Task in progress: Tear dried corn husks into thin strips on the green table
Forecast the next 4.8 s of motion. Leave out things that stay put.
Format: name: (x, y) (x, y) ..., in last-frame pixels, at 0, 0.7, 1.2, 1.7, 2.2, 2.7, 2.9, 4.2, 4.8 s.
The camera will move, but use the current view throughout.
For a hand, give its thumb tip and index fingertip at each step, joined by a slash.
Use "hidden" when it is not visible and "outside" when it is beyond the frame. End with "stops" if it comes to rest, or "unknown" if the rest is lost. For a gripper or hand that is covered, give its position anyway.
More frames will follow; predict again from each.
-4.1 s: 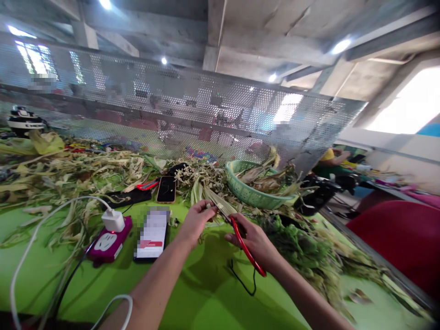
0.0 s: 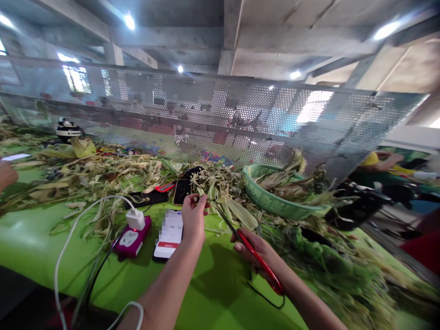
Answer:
red-handled scissors: (250, 247) (248, 247) (249, 247) (249, 247) (249, 247) (250, 250) (252, 252) (252, 252) (275, 244)
thin knotted corn husk strip: (201, 194) (203, 195) (202, 195) (203, 195) (203, 195) (203, 195) (203, 195) (207, 195) (218, 202)
left hand: (206, 195)/(200, 197) (207, 195)/(201, 197) (207, 195)/(201, 197) (207, 195)/(201, 197) (208, 196)/(202, 198) (208, 195)/(202, 197) (207, 195)/(201, 198) (211, 197)/(205, 198) (224, 203)/(217, 203)
right hand: (233, 242)/(234, 244) (234, 242)/(235, 244) (234, 242)/(235, 244) (234, 242)/(236, 244) (234, 242)/(234, 245) (232, 244)/(236, 249) (234, 247)/(237, 250) (234, 246)/(238, 251) (280, 230)/(274, 219)

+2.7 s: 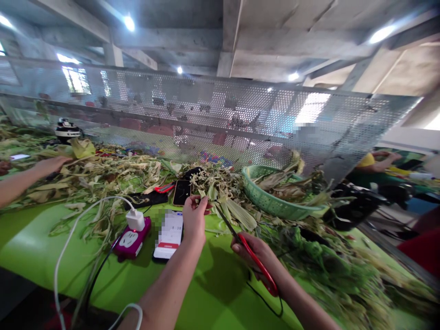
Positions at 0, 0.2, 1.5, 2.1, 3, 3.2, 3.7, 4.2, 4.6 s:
red-handled scissors: (249, 250) (250, 252) (251, 252) (273, 244) (296, 257) stops
thin knotted corn husk strip: (203, 196) (203, 196) (206, 196) (218, 202) (239, 226) (239, 223) (240, 226) (243, 227) (237, 224)
left hand: (207, 196)/(201, 198) (207, 196)/(201, 198) (210, 197)/(204, 198) (223, 203)/(217, 204) (238, 224)/(233, 224) (236, 224)/(234, 221) (241, 222)/(235, 226) (245, 224)/(240, 229) (242, 227)/(237, 228)
right hand: (231, 244)/(235, 249) (233, 248)/(236, 250) (234, 246)/(237, 251) (279, 230)/(272, 220) (250, 231)/(247, 233) (247, 231)/(248, 234) (247, 233)/(248, 236) (251, 231)/(250, 233) (244, 236)/(241, 234)

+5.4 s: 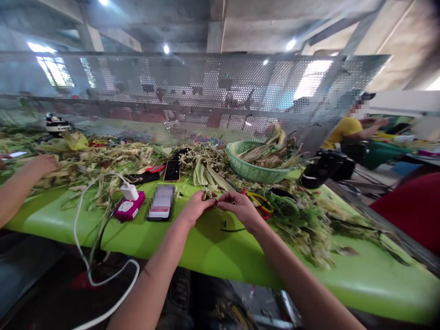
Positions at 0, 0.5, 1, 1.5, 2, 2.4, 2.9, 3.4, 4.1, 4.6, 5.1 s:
right hand: (219, 204)/(220, 202) (223, 196)/(225, 195) (218, 202)/(223, 207) (218, 203)/(220, 206) (221, 204)/(224, 203) (224, 201)/(226, 197) (227, 195)/(227, 194) (218, 206)/(218, 206) (218, 200)/(221, 202) (218, 204)/(218, 198) (222, 199)/(222, 203)

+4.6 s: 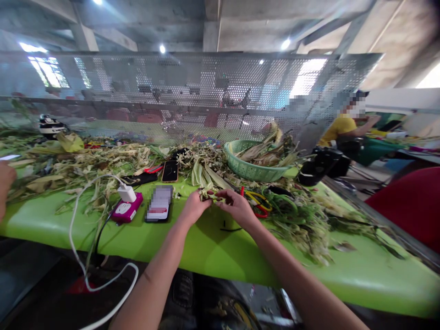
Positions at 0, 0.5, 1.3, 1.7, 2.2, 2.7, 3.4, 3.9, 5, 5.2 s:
thin knotted corn husk strip: (210, 195) (214, 198) (211, 200) (211, 201) (222, 200) (223, 201) (220, 200) (217, 200) (222, 202) (223, 197)
left hand: (213, 202)/(214, 195) (215, 205)/(217, 202) (207, 200)/(207, 199) (214, 201)/(211, 202) (221, 208)/(220, 205) (205, 207)/(214, 202) (219, 203)/(217, 201) (218, 198)/(216, 196) (216, 209)/(216, 205) (211, 206)/(213, 204)
right hand: (217, 203)/(217, 198) (220, 199)/(221, 202) (227, 192)/(225, 198) (213, 205)/(211, 197) (229, 189)/(229, 197) (232, 187)/(232, 195) (224, 192)/(223, 194) (218, 201)/(220, 202) (227, 190)/(228, 197) (230, 188)/(230, 195)

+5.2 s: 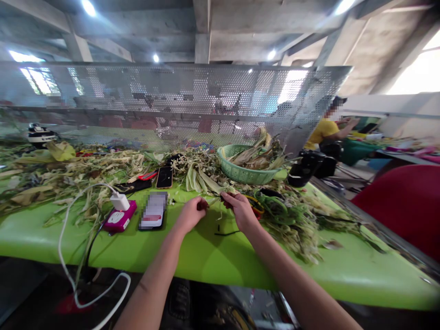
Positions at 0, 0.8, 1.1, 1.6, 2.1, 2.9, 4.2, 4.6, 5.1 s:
thin knotted corn husk strip: (216, 202) (207, 204) (205, 203) (206, 202) (207, 196) (218, 199) (215, 206) (215, 205) (211, 202)
left hand: (205, 211)/(207, 208) (208, 200)/(205, 199) (206, 199)/(202, 200) (209, 201)/(206, 199) (201, 195)/(200, 197) (202, 197)/(202, 199) (216, 212)/(215, 208) (201, 202)/(203, 198) (209, 194)/(209, 197)
right hand: (223, 192)/(223, 199) (208, 208)/(210, 207) (211, 205)/(214, 207) (210, 208)/(212, 205) (221, 199)/(219, 196) (226, 191)/(229, 195) (217, 197)/(217, 199) (218, 196)/(219, 200) (212, 203)/(213, 200)

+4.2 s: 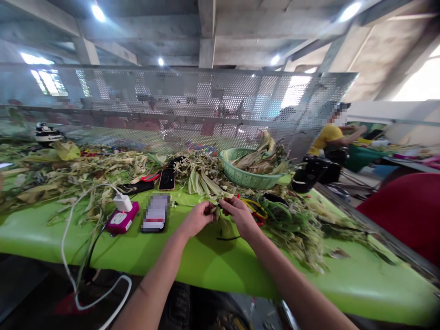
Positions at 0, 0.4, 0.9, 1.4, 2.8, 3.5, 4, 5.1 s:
thin knotted corn husk strip: (218, 210) (218, 209) (214, 206) (214, 199) (210, 191) (212, 172) hidden hidden
broad pale corn husk: (212, 185) (212, 185) (212, 185) (212, 185) (212, 185) (212, 185) (212, 185) (202, 181)
left hand: (219, 216)/(217, 212) (204, 205)/(206, 202) (212, 197)/(212, 201) (216, 197)/(214, 200) (208, 186)/(207, 190) (207, 186)/(207, 189) (213, 192)/(214, 194) (210, 188)/(215, 194)
right hand: (220, 200)/(220, 202) (221, 200)/(222, 204) (214, 207)/(216, 204) (216, 198)/(218, 200) (214, 197)/(214, 198) (215, 175)/(216, 176) (232, 188)/(228, 188) (214, 198)/(214, 202)

